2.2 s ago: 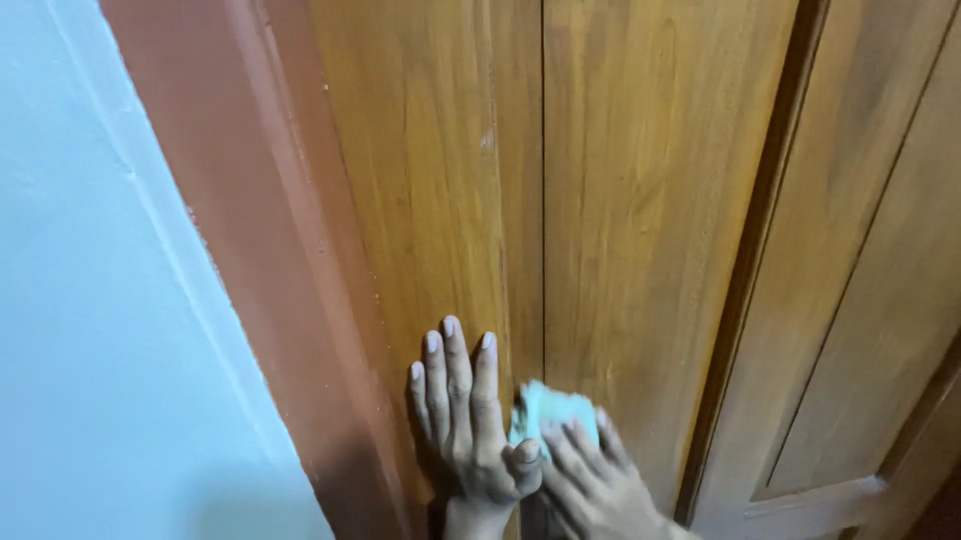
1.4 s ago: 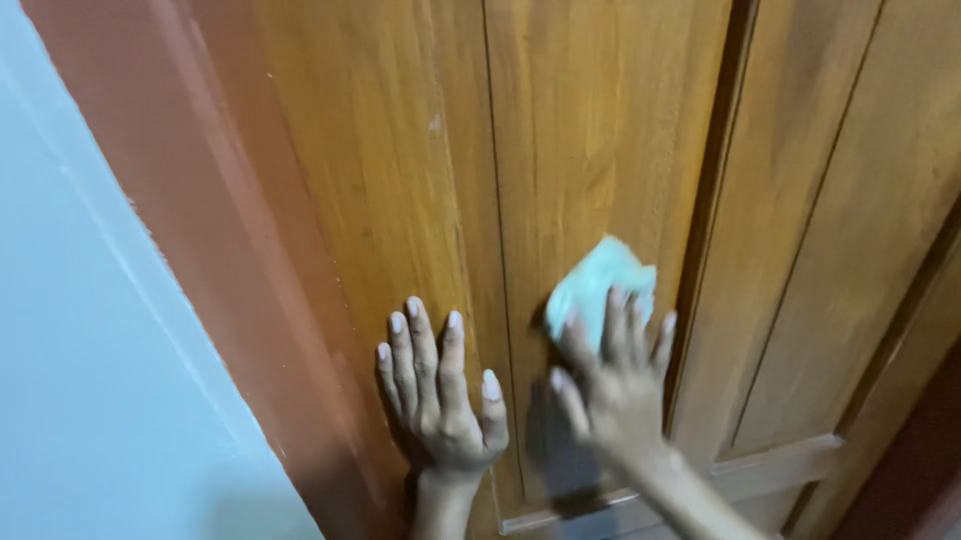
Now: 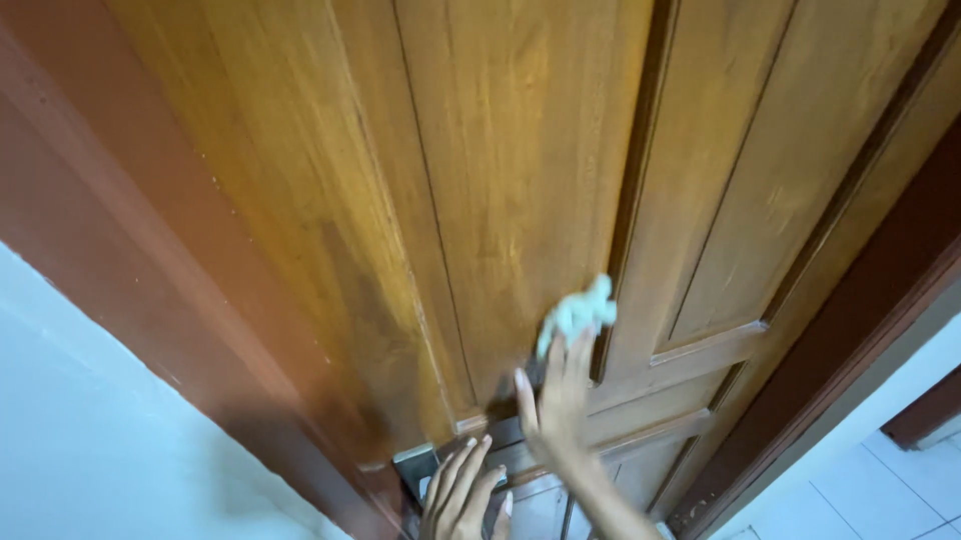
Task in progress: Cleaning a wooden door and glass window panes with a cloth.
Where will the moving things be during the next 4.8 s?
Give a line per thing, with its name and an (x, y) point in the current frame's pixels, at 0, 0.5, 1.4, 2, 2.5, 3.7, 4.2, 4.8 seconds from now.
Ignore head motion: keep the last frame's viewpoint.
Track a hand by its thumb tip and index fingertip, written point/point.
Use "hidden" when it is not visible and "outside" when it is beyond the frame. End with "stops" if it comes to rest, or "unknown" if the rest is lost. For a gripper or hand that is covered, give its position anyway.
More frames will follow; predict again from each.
pale green cloth: (578, 315) (477, 296) (595, 365) (566, 374) (609, 263) (586, 224) (571, 288) (505, 306)
left hand: (504, 499)/(495, 470) (512, 527)/(497, 489) (498, 506)/(492, 488) (499, 508)/(497, 491) (478, 529)/(478, 517) (470, 372)/(467, 328) (513, 369)/(502, 303) (526, 531)/(524, 510)
right hand: (521, 376)/(566, 329) (463, 369)/(486, 304) (597, 392)/(593, 377) (555, 405)/(561, 388) (593, 307)/(584, 272) (567, 282)/(562, 238) (568, 334)/(548, 308) (523, 359)/(497, 324)

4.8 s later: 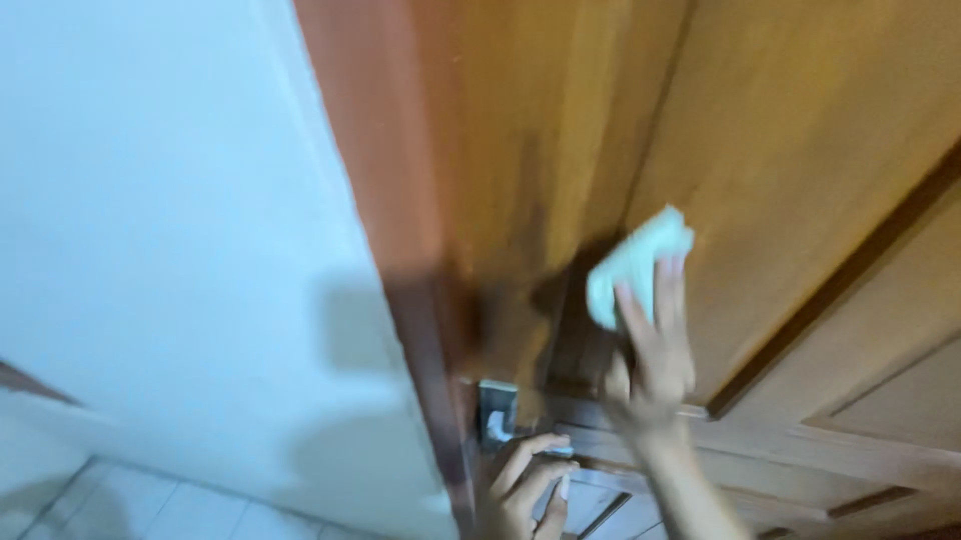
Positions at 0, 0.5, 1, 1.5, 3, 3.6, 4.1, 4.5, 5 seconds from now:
pale green cloth: (638, 270) (548, 374) (479, 353) (478, 274) (354, 250) (340, 197) (303, 156) (360, 194) (414, 335)
left hand: (558, 483)/(565, 465) (514, 489)/(519, 480) (486, 469)/(492, 458) (478, 466)/(487, 456) (320, 295)/(315, 252) (298, 232)/(284, 189) (288, 234)/(203, 202) (293, 231)/(219, 192) (301, 236)/(237, 196)
right hand: (631, 331)/(624, 283) (565, 394)/(537, 386) (484, 367)/(469, 355) (474, 308)/(451, 302) (309, 341)/(367, 253) (314, 268)/(355, 181) (330, 218)/(292, 177) (359, 262)/(365, 202) (379, 381)/(432, 320)

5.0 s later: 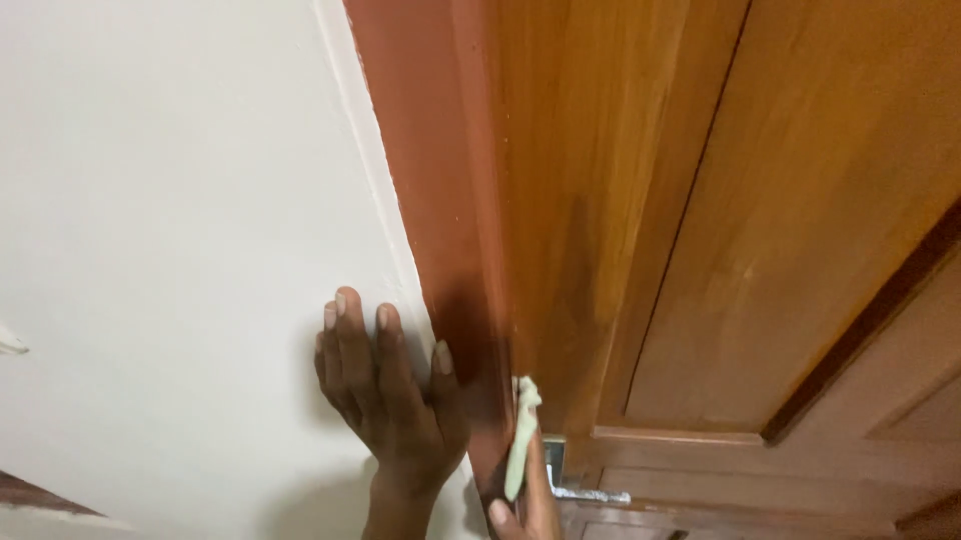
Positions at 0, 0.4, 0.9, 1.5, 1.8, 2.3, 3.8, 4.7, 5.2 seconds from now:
pale green cloth: (522, 435) (532, 456) (559, 496) outside (523, 532) outside (536, 534) outside outside
left hand: (440, 345)/(385, 310) (448, 362)/(394, 323) (457, 440)/(467, 395) outside outside outside outside outside outside
right hand: (497, 498)/(533, 414) (490, 526)/(542, 441) outside/(568, 481) outside/(549, 534) outside/(533, 525) outside/(536, 528) outside/(549, 519) outside outside

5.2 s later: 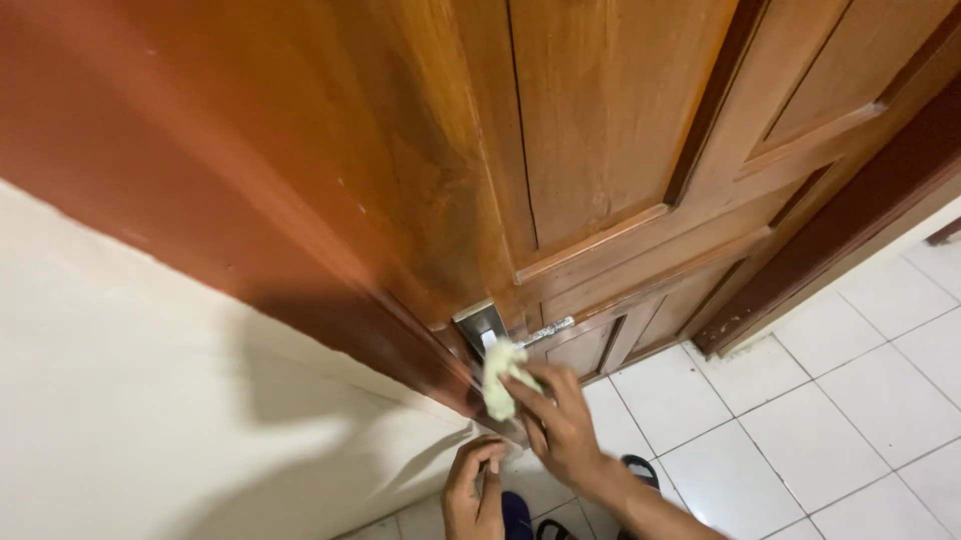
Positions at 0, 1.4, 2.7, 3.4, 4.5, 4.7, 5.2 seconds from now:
pale green cloth: (505, 378) (602, 244) (394, 318) (531, 269) (643, 239) (496, 301) (527, 316)
left hand: (491, 462)/(500, 446) (458, 397)/(465, 391) (357, 409)/(369, 399) (355, 412)/(365, 398) (428, 414)/(438, 402) (460, 386)/(467, 354) (505, 363)/(519, 293)
right hand: (522, 402)/(511, 374) (602, 252)/(618, 238) (396, 321)/(408, 311) (527, 278)/(544, 265) (641, 253)/(660, 241) (507, 311)/(515, 295) (541, 321)/(559, 303)

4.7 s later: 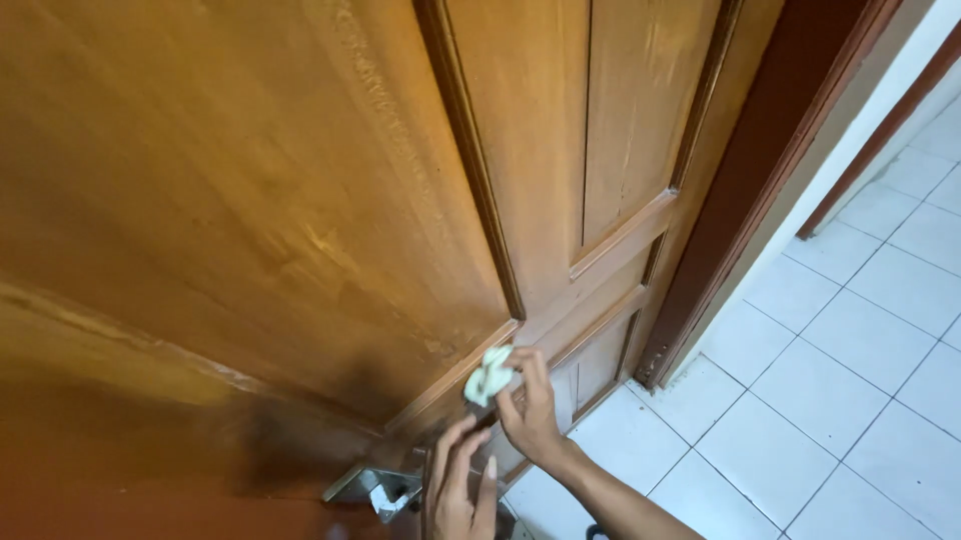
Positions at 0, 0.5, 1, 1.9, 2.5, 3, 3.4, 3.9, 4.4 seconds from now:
pale green cloth: (490, 375) (520, 378) (548, 325) (509, 365) (481, 368) (452, 375) (425, 390) (406, 400) (444, 350)
left hand: (487, 464)/(483, 433) (519, 431)/(510, 369) (519, 436)/(521, 411) (499, 463)/(497, 434) (494, 486)/(480, 435) (486, 486)/(461, 442) (463, 467)/(442, 445) (438, 458)/(424, 444) (468, 457)/(458, 438)
right hand: (502, 381)/(504, 365) (533, 378)/(543, 358) (557, 329)/(567, 315) (519, 372)/(508, 362) (497, 379)/(485, 360) (466, 375)/(450, 369) (438, 376)/(431, 368) (418, 404)/(401, 402) (446, 361)/(444, 364)

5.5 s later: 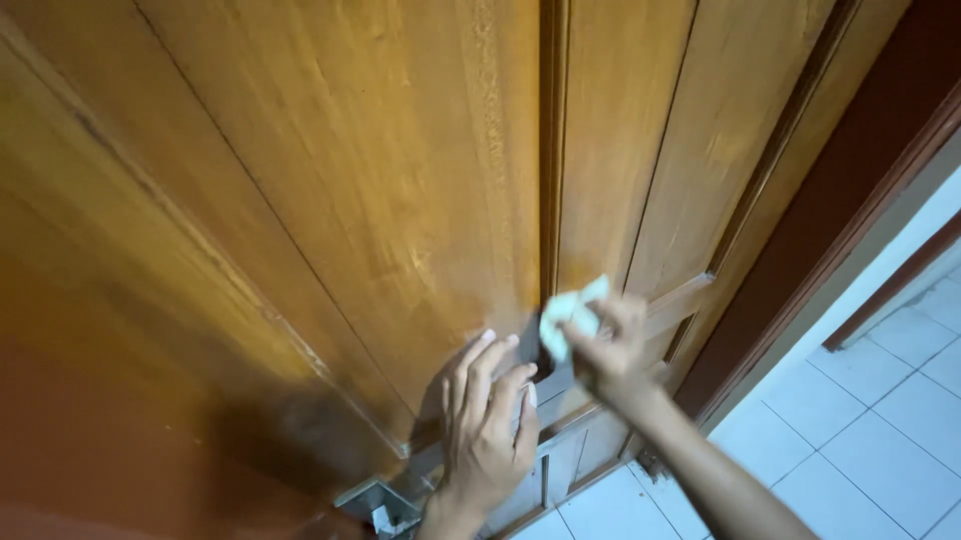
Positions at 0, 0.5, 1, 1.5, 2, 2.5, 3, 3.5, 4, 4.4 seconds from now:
pale green cloth: (571, 316) (612, 305) (608, 311) (638, 335) (651, 332) (674, 304) (667, 296) (643, 298) (683, 277) (682, 320)
left hand: (532, 390)/(527, 365) (539, 334)/(554, 292) (533, 321)/(549, 285) (535, 309)/(545, 274) (543, 309)/(541, 271) (546, 335)/(506, 307) (546, 340)/(503, 309) (544, 336)/(505, 308) (545, 331)/(508, 302) (613, 308)/(589, 268)
right hand: (568, 330)/(564, 323) (595, 314)/(605, 309) (611, 320)/(614, 304) (636, 345)/(648, 329) (654, 339)/(665, 329) (667, 315)/(683, 295) (671, 305)/(680, 290) (646, 310)/(651, 293) (676, 288)/(689, 271) (673, 334)/(679, 317)

